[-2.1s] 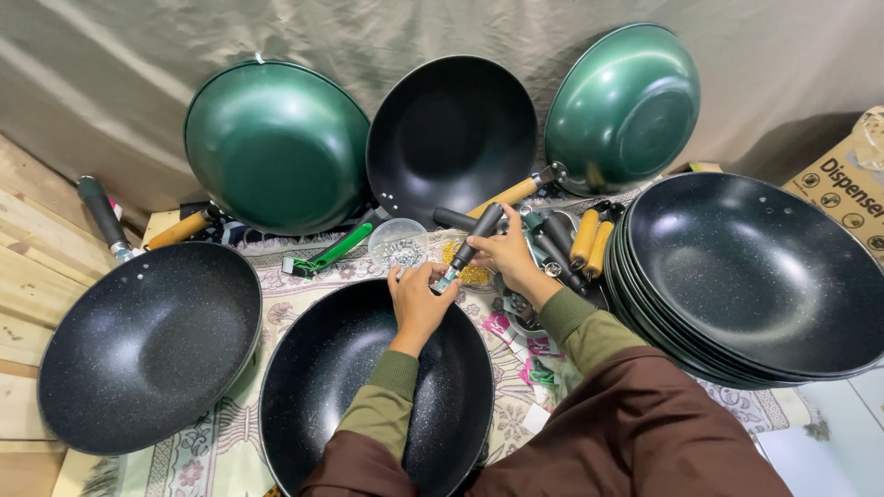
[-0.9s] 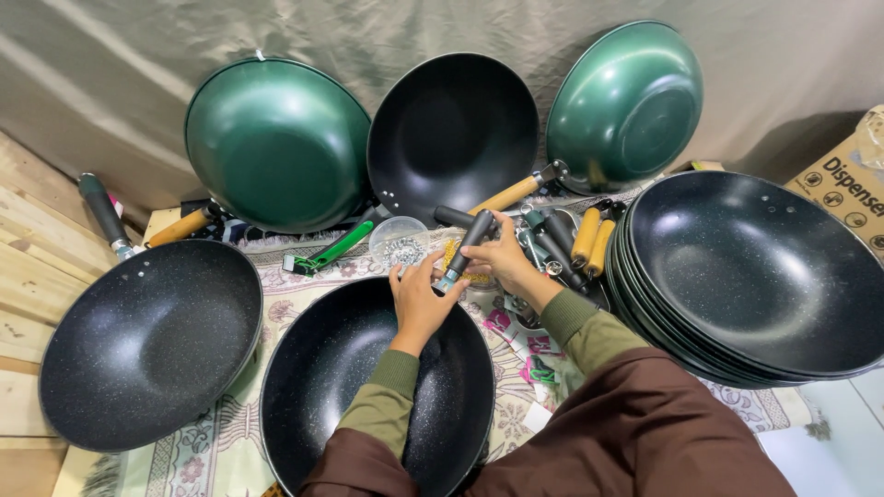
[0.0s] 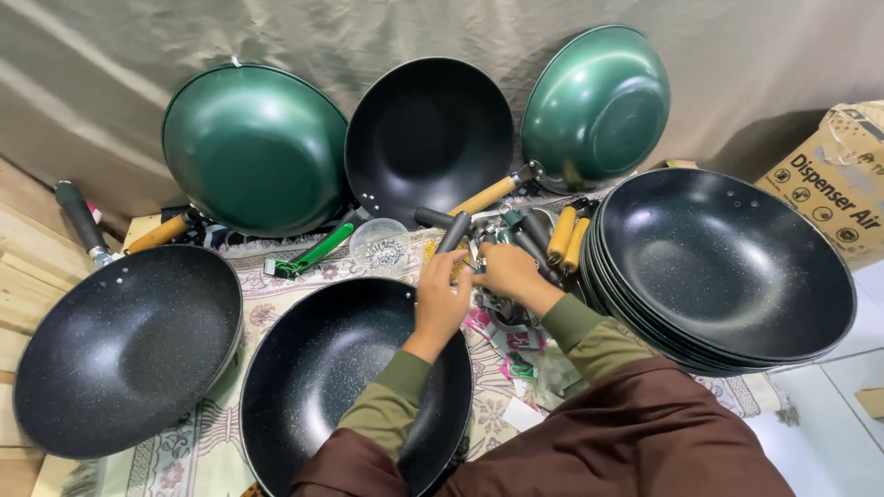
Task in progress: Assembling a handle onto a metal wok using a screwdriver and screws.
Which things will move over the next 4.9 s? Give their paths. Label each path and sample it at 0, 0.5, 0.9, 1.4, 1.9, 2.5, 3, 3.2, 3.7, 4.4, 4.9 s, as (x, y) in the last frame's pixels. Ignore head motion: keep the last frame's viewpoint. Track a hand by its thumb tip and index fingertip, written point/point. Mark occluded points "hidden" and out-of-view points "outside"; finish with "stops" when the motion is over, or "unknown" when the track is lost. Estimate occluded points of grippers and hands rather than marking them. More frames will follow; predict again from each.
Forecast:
dark green handle end cap: hidden hidden (483, 257) (494, 263) (495, 269) (468, 282) (466, 286) (464, 277) (456, 274) (450, 255) (463, 236)
long metal eye bolt: hidden hidden hidden hidden hidden (489, 237) (479, 237) (468, 248) (457, 254) (446, 287) (453, 266)
left hand: (467, 269)/(468, 254) (470, 251)/(478, 258) (473, 246)/(484, 254) (482, 243)/(489, 250) (482, 248)/(484, 259) (473, 260)/(482, 246) (455, 252)/(463, 254) (446, 246)/(462, 245) (433, 246)/(443, 247) (438, 259)/(412, 235) (449, 254)/(430, 243)
right hand: (466, 280)/(483, 260) (472, 285)/(486, 267) (474, 273)/(484, 259) (492, 212)/(495, 237) (471, 252)/(470, 256) (495, 209)/(495, 197) (476, 220)/(477, 201) (461, 234)/(457, 217) (453, 249)/(447, 245) (449, 250)/(447, 213) (461, 234)/(464, 206)

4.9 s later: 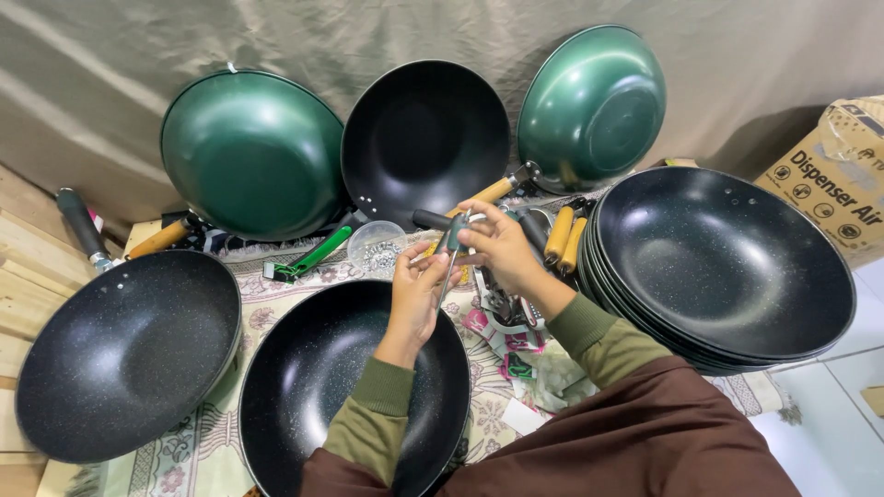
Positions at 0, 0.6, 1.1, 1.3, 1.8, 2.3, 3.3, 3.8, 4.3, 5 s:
black speckled wok: (354, 395) (355, 393) (342, 424) stops
black handle grip: hidden (449, 240) (436, 272) (435, 281) (435, 278) (439, 274) (433, 278) (433, 271) stops
dark green handle end cap: (459, 236) (513, 193) (522, 195) (524, 193) (508, 200) (463, 241) stops
long metal eye bolt: (449, 266) (490, 217) (492, 218) (493, 216) (487, 221) (471, 223) stops
left hand: (445, 254)/(426, 244) (456, 257)/(435, 234) (447, 290)/(425, 297) (448, 297)/(426, 307) (448, 297)/(426, 306) (451, 288)/(430, 298) (451, 288)/(430, 299) (451, 287)/(430, 298) (460, 284)/(436, 283) (456, 283)/(435, 285)
right hand: (457, 235)/(459, 206) (515, 183)/(528, 168) (525, 180)/(543, 170) (525, 177)/(547, 168) (503, 187)/(519, 179) (459, 228)/(473, 213) (471, 211)/(474, 217) (475, 208)/(461, 218) (471, 212)/(459, 223) (470, 214)/(471, 215)

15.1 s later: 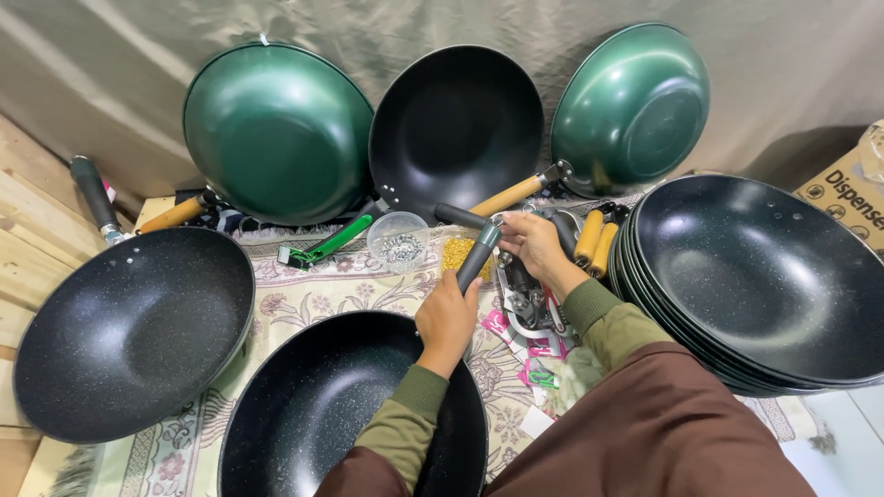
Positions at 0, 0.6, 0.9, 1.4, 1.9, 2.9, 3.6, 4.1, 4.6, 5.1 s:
right hand: (504, 211)/(504, 213) (502, 214)/(492, 210) (494, 214)/(488, 215) (488, 215)/(489, 210) (502, 214)/(492, 212) (505, 211)/(498, 208) (498, 217)/(491, 207) (497, 215)/(489, 208) (496, 227)/(489, 207) (495, 227)/(487, 210)

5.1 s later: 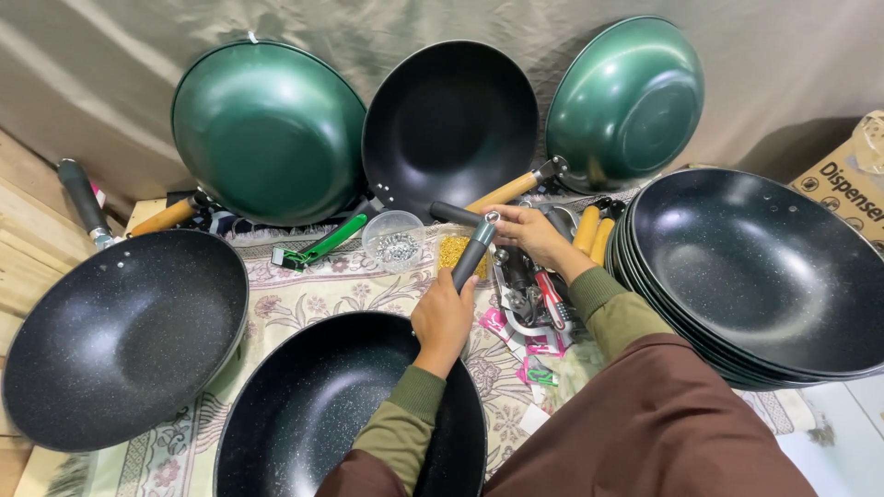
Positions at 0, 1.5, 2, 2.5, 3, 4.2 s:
right hand: (491, 224)/(483, 207) (496, 219)/(489, 207) (484, 214)/(485, 214) (481, 213)/(495, 226) (500, 214)/(489, 220) (486, 213)/(498, 230)

